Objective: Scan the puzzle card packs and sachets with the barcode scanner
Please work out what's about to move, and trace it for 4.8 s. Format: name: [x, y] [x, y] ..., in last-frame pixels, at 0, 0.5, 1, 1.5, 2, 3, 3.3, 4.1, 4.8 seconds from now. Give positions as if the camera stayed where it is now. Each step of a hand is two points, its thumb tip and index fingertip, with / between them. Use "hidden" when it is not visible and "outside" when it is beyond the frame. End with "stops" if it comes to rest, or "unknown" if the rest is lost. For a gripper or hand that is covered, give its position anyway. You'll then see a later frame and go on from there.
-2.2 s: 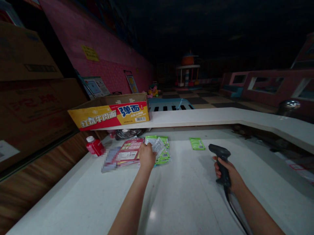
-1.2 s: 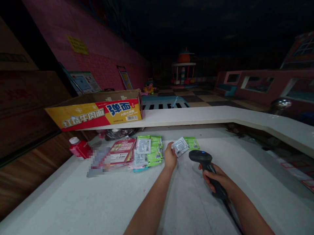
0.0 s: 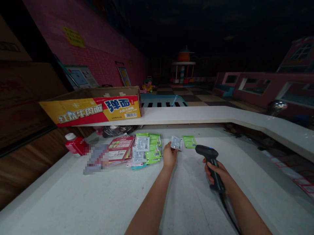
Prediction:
black barcode scanner: [211, 163] [215, 161] [220, 158] [219, 159] [212, 164] [213, 163] [213, 163] [208, 168] [220, 160]
silver sachet: [177, 143] [178, 142] [187, 139] [187, 139] [188, 141] stops
silver sachet: [142, 144] [142, 144] [142, 144] [142, 144] [142, 144] [167, 138] [177, 146] [176, 148] [178, 144]
left hand: [176, 150]/[173, 143] [183, 153]/[183, 147] [194, 151]/[192, 144] [195, 151]/[191, 143] [165, 147]/[162, 140] [162, 144]/[162, 144] [172, 147]/[173, 149] [170, 148]/[172, 148] [175, 146]/[172, 148]
right hand: [206, 162]/[204, 162] [210, 158]/[206, 158] [216, 154]/[213, 154] [215, 155]/[212, 155] [208, 161]/[203, 160] [209, 160]/[205, 159] [209, 160]/[204, 159] [205, 171]/[201, 169] [216, 155]/[213, 156]

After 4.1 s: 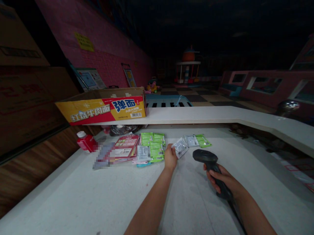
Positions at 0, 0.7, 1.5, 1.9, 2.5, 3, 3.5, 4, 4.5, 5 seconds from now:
black barcode scanner: [212, 168] [224, 160] [226, 159] [226, 158] [221, 160] [219, 163] [219, 162] [213, 165] stops
silver sachet: [180, 148] [182, 144] [192, 137] stops
green sachet: [156, 151] [156, 151] [156, 151] [156, 151] [156, 151] [159, 152] [161, 143] [173, 140] stops
left hand: [174, 147]/[176, 147] [179, 145]/[176, 147] [187, 146]/[186, 144] [189, 146]/[189, 139] [182, 149]/[183, 144] [160, 150]/[150, 149] [161, 147]/[158, 145] [170, 146]/[170, 144] stops
right hand: [208, 170]/[205, 169] [220, 155]/[217, 156] [222, 153]/[218, 154] [222, 153]/[218, 154] [217, 156]/[213, 156] [214, 158]/[211, 159] [214, 158]/[211, 159] [209, 162]/[205, 161] [208, 167]/[205, 167] [209, 167]/[205, 167]

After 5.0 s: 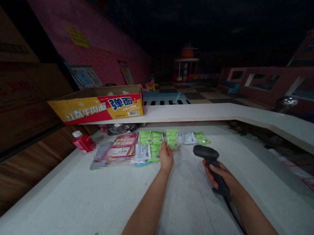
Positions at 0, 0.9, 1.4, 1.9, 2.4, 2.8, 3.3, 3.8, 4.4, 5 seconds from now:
black barcode scanner: [211, 164] [222, 159] [232, 157] [232, 156] [232, 155] [230, 156] [220, 159] stops
silver sachet: [142, 152] [142, 152] [142, 152] [142, 152] [142, 152] [142, 152] [142, 152] [143, 151] [144, 149] [177, 145]
green sachet: [172, 138] [180, 141] [194, 136] [197, 136] [199, 135] [200, 135] [201, 138] stops
left hand: [168, 146]/[169, 142] [176, 145]/[175, 147] [193, 137]/[191, 139] [195, 142]/[193, 140] [197, 143]/[199, 142] [196, 144]/[198, 141] [175, 150]/[177, 144] [146, 153]/[141, 149] [146, 156]/[137, 144] [175, 149]/[173, 150]
right hand: [208, 165]/[204, 165] [218, 154]/[214, 155] [230, 152]/[225, 152] [230, 151]/[224, 151] [230, 151]/[225, 151] [228, 150]/[223, 151] [216, 156]/[211, 156] [217, 157]/[212, 156] [218, 157]/[213, 157] [216, 157]/[210, 156]

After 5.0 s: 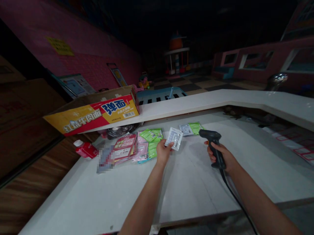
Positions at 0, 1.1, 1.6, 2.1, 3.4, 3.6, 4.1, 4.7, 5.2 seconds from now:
black barcode scanner: [214, 146] [206, 154] [208, 151] [219, 143] [222, 141] [221, 143] [220, 144] [219, 144] [213, 146]
silver sachet: [174, 138] [177, 142] [177, 141] [177, 138] [195, 126] stops
green sachet: [148, 135] [148, 135] [148, 135] [148, 135] [148, 135] [148, 135] [147, 134] [142, 136] [170, 140]
left hand: [172, 142]/[171, 143] [171, 143]/[173, 139] [172, 143]/[173, 139] [175, 140]/[172, 141] [188, 133]/[189, 134] [178, 136]/[179, 136] [152, 135]/[144, 134] [149, 138]/[137, 131] [171, 140]/[168, 140]
right hand: [210, 143]/[206, 143] [204, 159]/[201, 157] [204, 153]/[202, 152] [215, 139]/[214, 141] [217, 137]/[215, 139] [216, 139]/[214, 141] [215, 140]/[213, 142] [214, 140]/[212, 142] [208, 145]/[204, 145]

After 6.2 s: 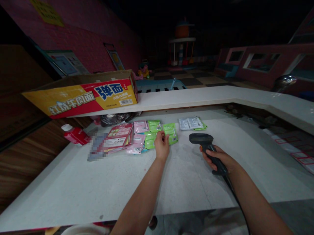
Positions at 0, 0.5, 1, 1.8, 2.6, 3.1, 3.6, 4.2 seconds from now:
black barcode scanner: [207, 149] [216, 142] [219, 140] [218, 140] [218, 141] [218, 141] [212, 143] [209, 147]
green sachet: [170, 133] [171, 132] [178, 121] [183, 122] stops
green sachet: [154, 125] [154, 125] [154, 125] [154, 125] [155, 125] [164, 120] [166, 127] [165, 127]
left hand: [168, 135]/[166, 133] [169, 134]/[166, 132] [174, 124]/[173, 121] [178, 125]/[178, 123] [156, 127]/[148, 124] [162, 125]/[160, 127] [164, 133]/[163, 134] [164, 133]/[163, 134]
right hand: [205, 151]/[201, 151] [212, 139]/[209, 141] [216, 136]/[212, 138] [215, 136]/[211, 138] [214, 137]/[211, 139] [214, 137]/[210, 139] [208, 142]/[204, 142] [207, 148]/[202, 148]

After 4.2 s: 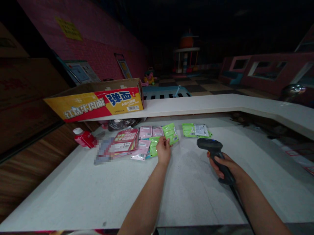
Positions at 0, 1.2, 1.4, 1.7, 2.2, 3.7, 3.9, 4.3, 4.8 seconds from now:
black barcode scanner: [215, 155] [233, 148] [233, 147] [239, 146] [244, 147] [230, 149] [228, 150] stops
green sachet: [170, 133] [187, 141] [195, 148] [197, 148] [206, 143] stops
green sachet: [154, 147] [154, 147] [154, 147] [154, 147] [154, 147] [154, 147] [154, 147] [158, 147] [168, 141]
left hand: [169, 139]/[168, 140] [184, 144]/[182, 145] [188, 148]/[188, 150] [195, 159]/[197, 151] [205, 151]/[208, 146] [167, 145]/[169, 140] [159, 145]/[151, 139] [160, 144]/[150, 142] [165, 136]/[161, 133]
right hand: [213, 157]/[209, 156] [228, 143]/[224, 144] [229, 143]/[225, 144] [236, 142]/[231, 142] [242, 142]/[235, 141] [226, 146]/[221, 146] [224, 147]/[220, 147] [224, 147]/[220, 147] [222, 147]/[218, 147]

